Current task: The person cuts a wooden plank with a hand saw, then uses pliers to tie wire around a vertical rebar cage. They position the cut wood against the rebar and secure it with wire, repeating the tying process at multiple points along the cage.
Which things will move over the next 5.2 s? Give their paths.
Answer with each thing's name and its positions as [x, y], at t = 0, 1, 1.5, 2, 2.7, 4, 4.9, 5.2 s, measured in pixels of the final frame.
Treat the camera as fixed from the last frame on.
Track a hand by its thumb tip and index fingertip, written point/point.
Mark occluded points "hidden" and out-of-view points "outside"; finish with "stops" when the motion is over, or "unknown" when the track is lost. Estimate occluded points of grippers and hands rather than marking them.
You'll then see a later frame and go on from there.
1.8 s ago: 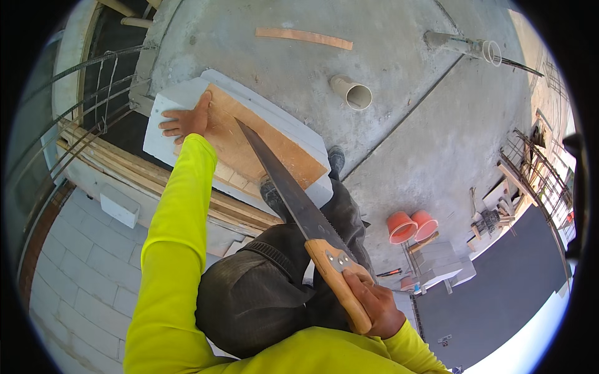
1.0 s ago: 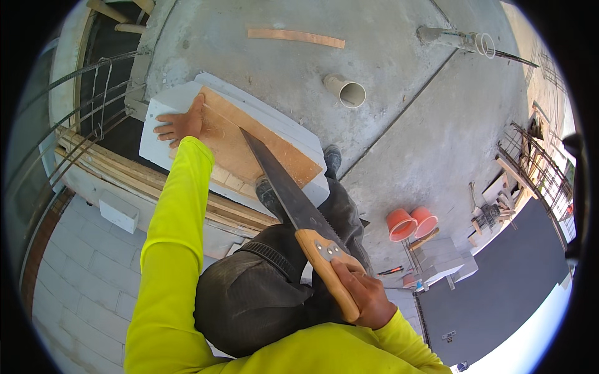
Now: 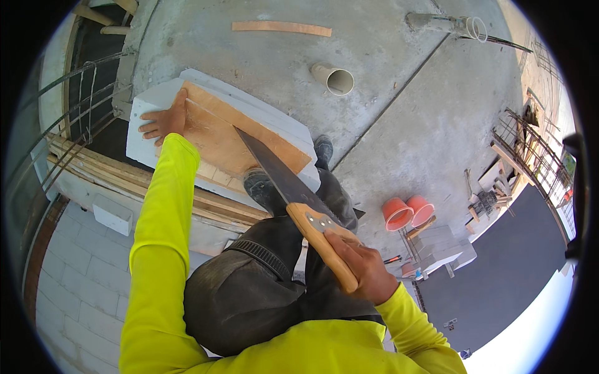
hand saw with wooden handle: [295, 201] [279, 176] [267, 161] [338, 234] [294, 179] [307, 182] [377, 162] [379, 134]
narrow plywood strip: hidden [251, 127] [251, 127] [260, 132] [257, 129] [258, 126] [267, 92] [206, 141]
left hand: [185, 91]/[141, 119] [182, 90]/[137, 119] [208, 87]/[171, 73] [249, 122]/[239, 120] [246, 115]/[236, 113] [248, 118]/[240, 113] [238, 127]/[219, 112] [212, 171]/[210, 162]
right hand: [335, 268]/[328, 232] [315, 240]/[308, 204] [295, 217]/[287, 184] [369, 302]/[368, 275] [322, 238]/[316, 205] [337, 237]/[333, 207] [389, 215]/[397, 195] [387, 192]/[398, 170]

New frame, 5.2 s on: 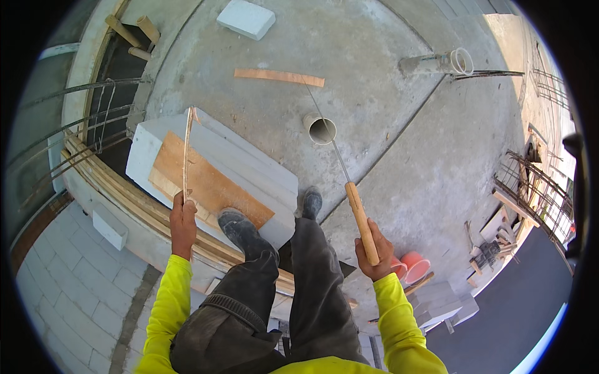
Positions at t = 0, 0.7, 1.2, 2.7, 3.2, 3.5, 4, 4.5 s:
hand saw with wooden handle: [346, 180] [191, 198] [176, 182] [163, 173] stops
narrow plywood strip: [186, 173] [159, 251] [165, 275] outside [501, 252] hidden [170, 25] [274, 66]
left hand: [190, 202]/[191, 194] [191, 257]/[190, 261] [201, 280]/[195, 277] outside/[353, 367] [79, 172]/[53, 133] unknown
right hand: [359, 242]/[370, 219] [256, 243]/[224, 235] [215, 230]/[199, 220] outside [459, 302]/[484, 278] [483, 209]/[521, 128] [432, 66]/[419, 27] [325, 76]/[327, 65]

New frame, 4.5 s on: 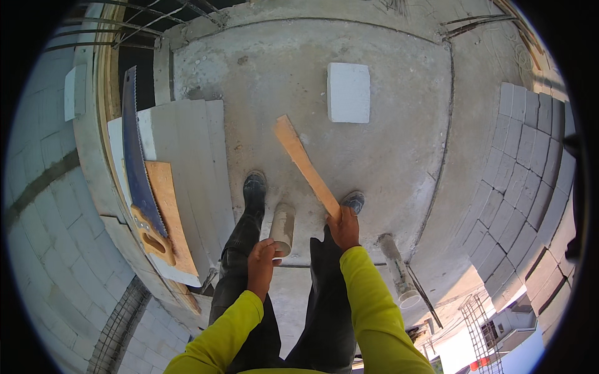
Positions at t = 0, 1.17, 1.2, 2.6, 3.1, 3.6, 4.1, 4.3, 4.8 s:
narrow plywood strip: [309, 168] [403, 356] [427, 367] hidden hidden hidden hidden hidden hidden
narrow plywood strip: hidden [360, 295] [377, 296] hidden outside hidden hidden hidden hidden
left hand: [272, 246]/[273, 239] outside/[445, 363] outside unknown
right hand: [327, 216]/[339, 209] outside/[389, 363] outside/[401, 366] unknown

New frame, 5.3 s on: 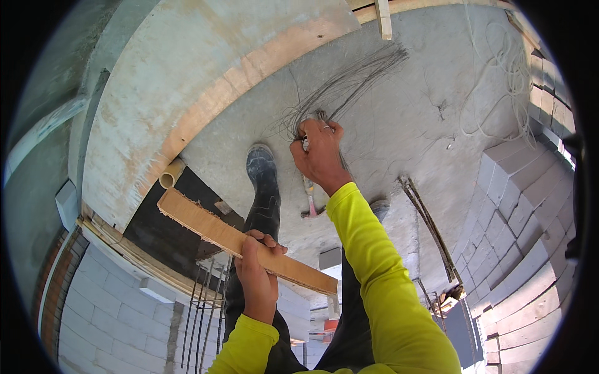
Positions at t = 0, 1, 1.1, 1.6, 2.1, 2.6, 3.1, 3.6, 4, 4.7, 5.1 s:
narrow plywood strip: [243, 246] [147, 351] outside hidden outside hidden hidden hidden hidden hidden hidden
narrow plywood strip: [241, 250] [148, 355] outside hidden hidden hidden hidden hidden hidden hidden hidden
bundle of thin tie wire: [344, 86] [545, 270] hidden hidden hidden hidden hidden hidden hidden hidden hidden
left hand: [249, 235]/[259, 236] [169, 343]/[167, 342] outside unknown

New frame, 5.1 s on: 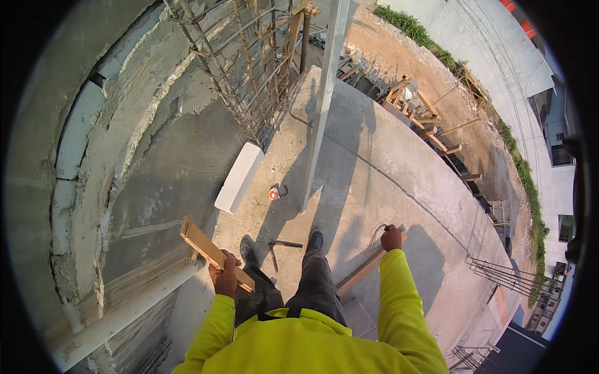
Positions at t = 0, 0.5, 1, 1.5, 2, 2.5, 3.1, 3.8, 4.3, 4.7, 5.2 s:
narrow plywood strip: [217, 255] [214, 257] [211, 258] [209, 259] [284, 225] [304, 265] [306, 262] [311, 248] [334, 215] [332, 210] [332, 210]
narrow plywood strip: [215, 258] [211, 259] [207, 259] [204, 260] [279, 214] [294, 250] [291, 248] [298, 234] [334, 237] [320, 259] [276, 179]
bundle of thin tie wire: [382, 234] [364, 216] [346, 198] [327, 181] stops
long grey metal bar: [328, 79] [328, 79] outside [372, 19] [381, 157] stops
white lightweight concrete block: [239, 178] [239, 178] [239, 178] [239, 178] [239, 178] [241, 175] [226, 236] [222, 253] stops
left hand: [232, 256]/[231, 259] [200, 243]/[197, 240] [196, 245]/[194, 237] [216, 254]/[215, 257] [283, 227]/[272, 206] [238, 198]/[225, 176] [224, 269]/[207, 252] [246, 275]/[240, 267] [253, 311]/[243, 302] [240, 292]/[235, 289] [261, 176]/[262, 176]
right hand: [386, 232]/[386, 230] [318, 101]/[349, 80] [347, 59]/[364, 54] [353, 80]/[379, 72] [274, 250]/[282, 240] [280, 266]/[286, 264] [284, 261]/[286, 263] [295, 238]/[299, 238] [337, 253]/[343, 244] [323, 282]/[333, 270] [286, 189]/[284, 180]

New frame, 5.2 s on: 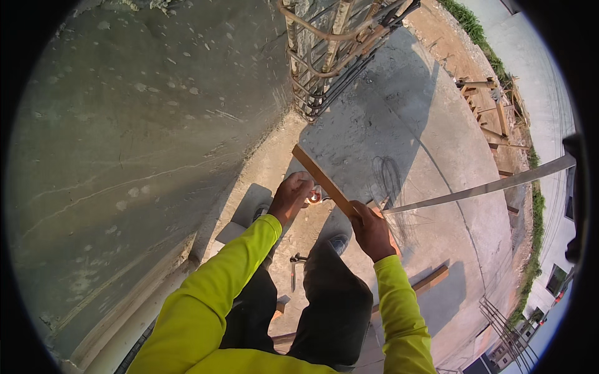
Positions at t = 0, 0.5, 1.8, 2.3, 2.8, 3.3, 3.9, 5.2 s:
narrow plywood strip: [337, 194] [325, 120] [324, 117] [324, 119] [323, 120] [341, 129] [336, 129] [320, 121]
left hand: [311, 181]/[309, 175] [313, 112]/[316, 117] [300, 99]/[306, 103] [304, 107]/[303, 97] [307, 107]/[311, 100] [305, 106]/[307, 102] [301, 101]/[302, 94] [304, 113]/[307, 97]
right hand: [352, 217]/[353, 201] [351, 143]/[348, 132] [348, 144]/[343, 127] [348, 142]/[345, 126] [348, 143]/[345, 127] [364, 159]/[366, 148] [359, 202]/[362, 198] [355, 152]/[350, 148]

